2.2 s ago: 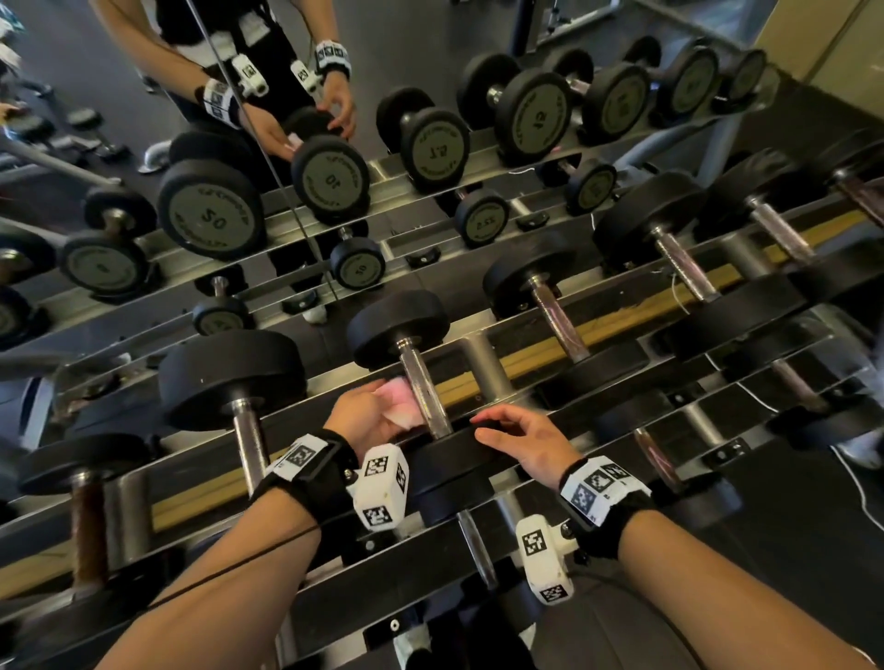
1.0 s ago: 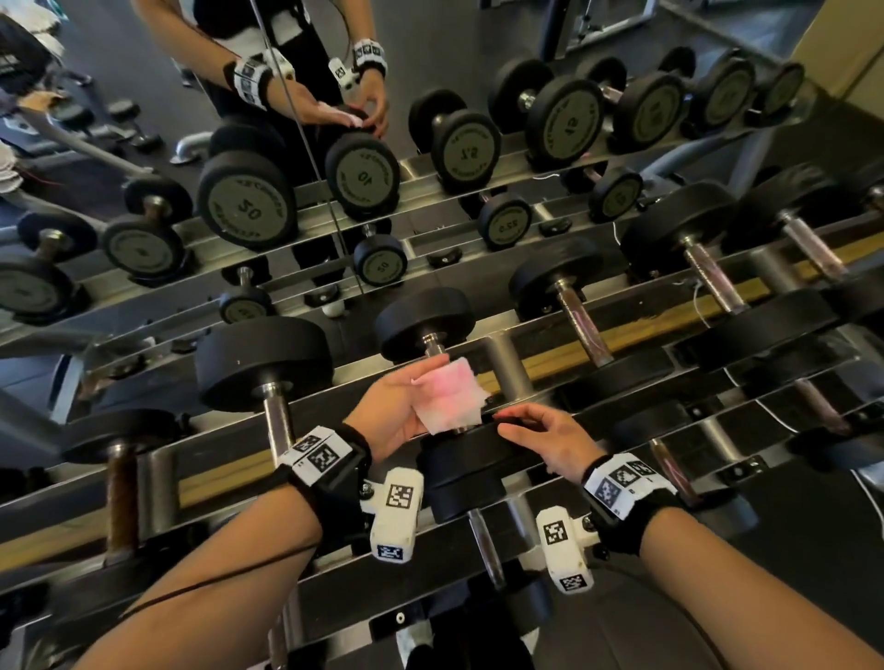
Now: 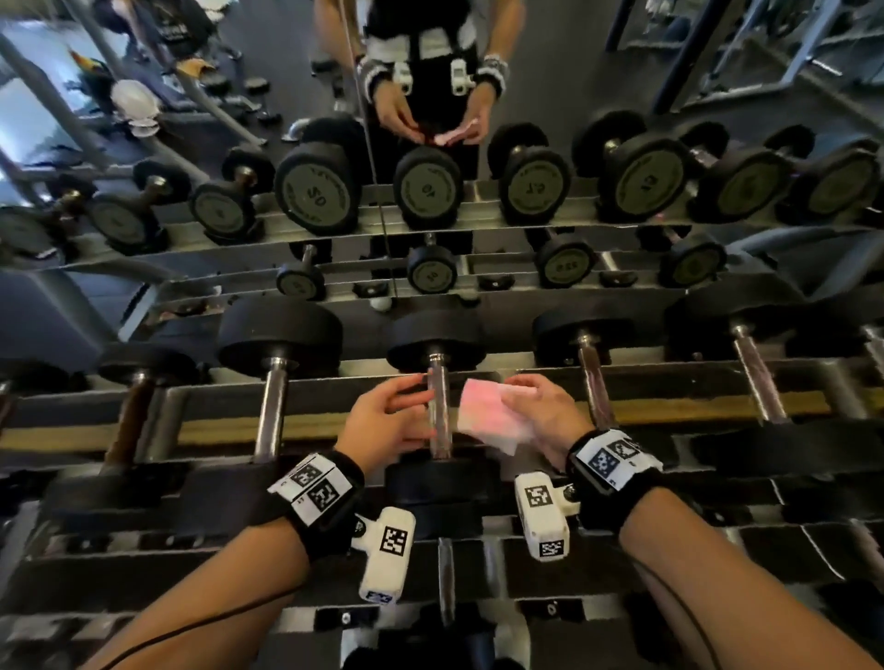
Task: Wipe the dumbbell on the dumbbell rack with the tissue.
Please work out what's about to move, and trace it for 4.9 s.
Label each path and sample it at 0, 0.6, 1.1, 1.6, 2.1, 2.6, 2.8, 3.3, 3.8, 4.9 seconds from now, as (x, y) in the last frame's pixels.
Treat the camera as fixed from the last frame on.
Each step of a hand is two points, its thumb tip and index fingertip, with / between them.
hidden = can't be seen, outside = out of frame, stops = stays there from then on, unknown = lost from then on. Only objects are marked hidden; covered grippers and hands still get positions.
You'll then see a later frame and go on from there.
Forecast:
pink and white tissue: (493, 413) (462, 403) (459, 405) (462, 404) (458, 401) (456, 424) (466, 430) (463, 433) (458, 417) (476, 413)
left hand: (420, 414)/(425, 382) (426, 468)/(414, 438) (429, 468)/(415, 444) stops
right hand: (502, 401)/(501, 387) (461, 386)/(448, 383) (450, 391)/(434, 385) (451, 398)/(440, 373) (448, 386)/(432, 374) (465, 444)/(437, 411) (479, 444)/(450, 410) (476, 448)/(440, 420) (464, 431)/(444, 397) (457, 404)/(446, 397)

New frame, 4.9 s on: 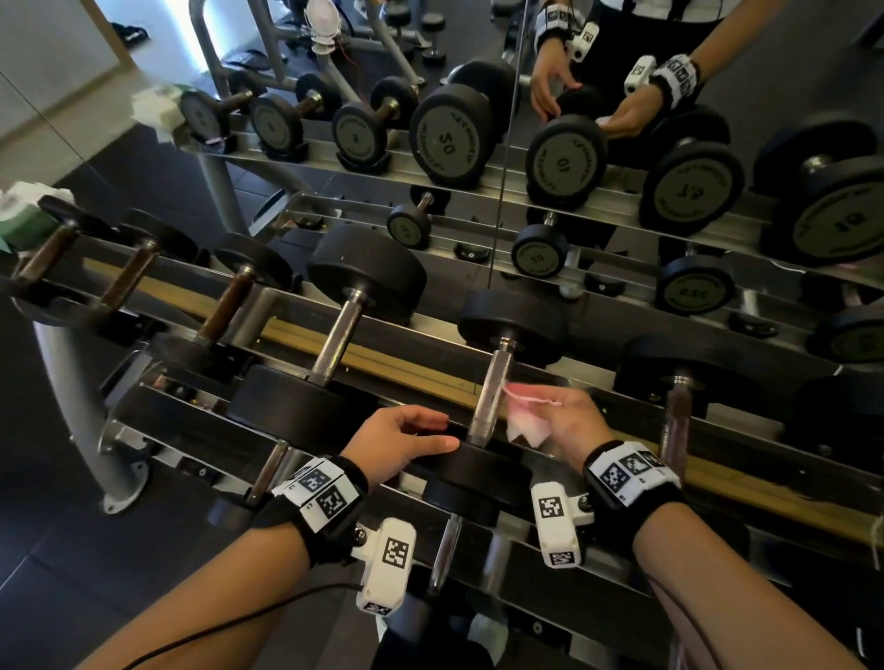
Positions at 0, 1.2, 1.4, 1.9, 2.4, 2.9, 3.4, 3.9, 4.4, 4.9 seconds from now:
pink and white tissue: (528, 414) (526, 411) (511, 415) (518, 381) (524, 439) (494, 407) (548, 453) (757, 475) (757, 453) (716, 431)
left hand: (454, 446)/(450, 420) (455, 444)/(456, 428) (455, 446)/(457, 430) (457, 447)/(459, 436) (456, 446)/(457, 437) (456, 448)/(456, 439) (458, 445)/(457, 440) (629, 459)/(632, 449) (702, 508)/(644, 471) (695, 506)/(634, 475)
right hand: (512, 397)/(503, 386) (535, 426)/(520, 388) (513, 431)/(498, 393) (514, 372)/(506, 352) (514, 425)/(494, 414) (487, 421)/(472, 410) (553, 445)/(522, 436) (770, 477)/(735, 448) (775, 459)/(743, 426) (724, 428)/(699, 411)

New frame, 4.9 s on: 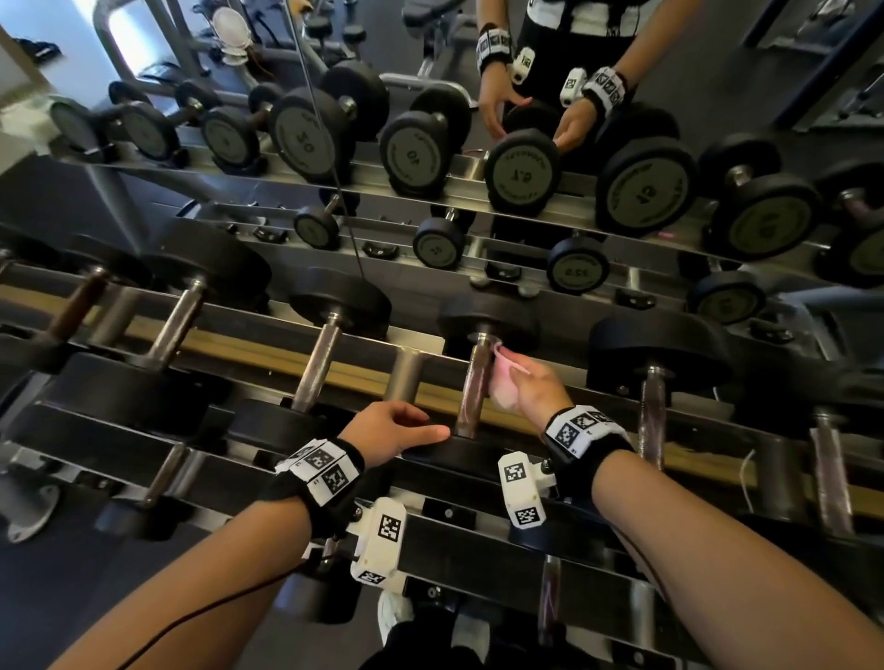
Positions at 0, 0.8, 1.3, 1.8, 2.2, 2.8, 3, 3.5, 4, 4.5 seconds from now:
pink and white tissue: (504, 377) (488, 379) (487, 381) (498, 385) (478, 417) (498, 389) (495, 394) (499, 380) (519, 388) (496, 408)
left hand: (448, 435)/(432, 421) (444, 432)/(432, 422) (440, 436)/(433, 437) stops
right hand: (506, 373)/(494, 361) (488, 372)/(472, 360) (492, 393)/(470, 373) (493, 380)/(476, 375) (473, 418)/(458, 423) (502, 380)/(490, 366) (497, 384)/(484, 367) (500, 366)/(490, 354) (532, 389)/(509, 369) (503, 429)/(481, 380)

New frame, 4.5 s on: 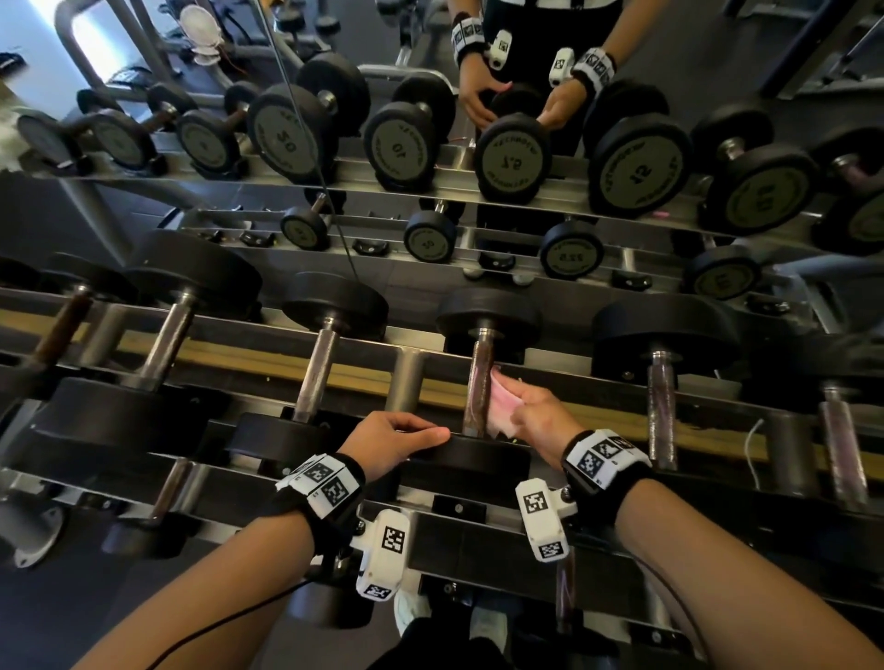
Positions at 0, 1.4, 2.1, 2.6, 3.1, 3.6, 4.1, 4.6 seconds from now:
pink and white tissue: (503, 405) (499, 417) (497, 412) (503, 355) (467, 381) (467, 397) (468, 400) (470, 410)
right hand: (511, 426)/(485, 377) (498, 405)/(485, 406) (495, 413)/(475, 409) (489, 347)/(477, 344) (502, 410)/(458, 399) (495, 418)/(461, 415) (507, 418)/(481, 422) (513, 426)/(461, 424)

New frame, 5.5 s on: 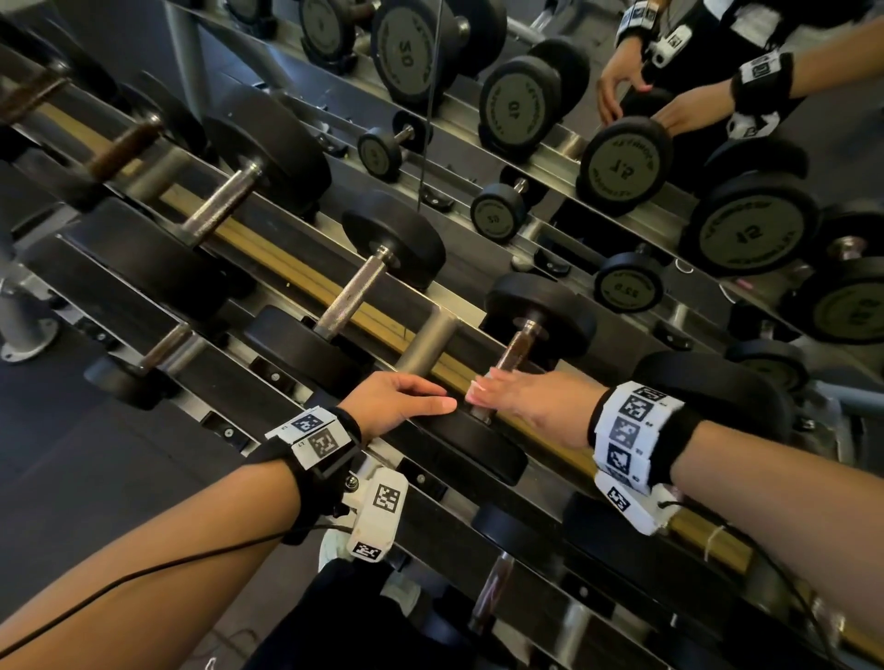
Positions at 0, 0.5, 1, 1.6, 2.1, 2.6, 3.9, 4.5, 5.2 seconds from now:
pink and white tissue: (485, 385) (479, 390) (508, 354) (513, 350) (524, 367) (492, 367) (490, 348) (474, 359) (467, 362)
left hand: (454, 406)/(449, 395) (450, 408)/(447, 395) (456, 409)/(450, 397) (453, 409)/(451, 397) (485, 368)/(493, 337) (474, 338)/(459, 343) (493, 345)/(508, 336) (477, 352)/(493, 349) (471, 356)/(489, 361)
right hand: (545, 413)/(469, 388) (541, 415)/(471, 387) (553, 378)/(496, 351) (548, 391)/(504, 341) (539, 354)/(533, 356) (518, 348)/(514, 347) (492, 440)/(494, 425) (496, 447)/(498, 431) (496, 446)/(499, 428)

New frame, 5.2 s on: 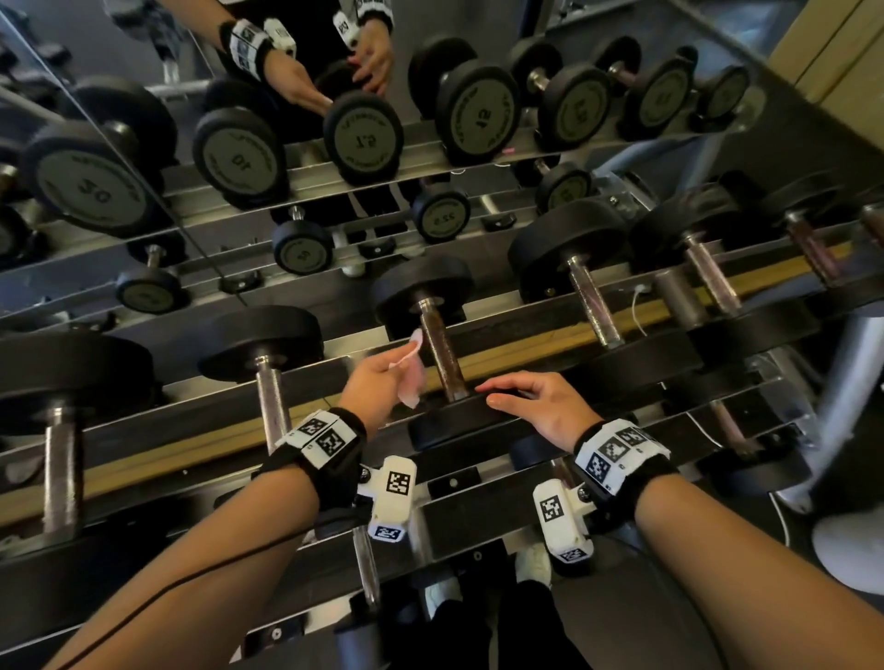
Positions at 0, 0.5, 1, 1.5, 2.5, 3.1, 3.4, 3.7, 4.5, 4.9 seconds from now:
pink and white tissue: (410, 372) (432, 387) (431, 363) (392, 383) (424, 385) (418, 385) (412, 348) (431, 369) (426, 376) (432, 386)
left hand: (409, 364)/(423, 355) (436, 385)/(450, 378) (439, 367)/(452, 362) (389, 371)/(400, 360) (410, 383)/(422, 362) (399, 378)/(412, 361) (407, 336)/(423, 326) (435, 364)/(446, 356) (425, 367)/(444, 357) (432, 377)/(454, 375)

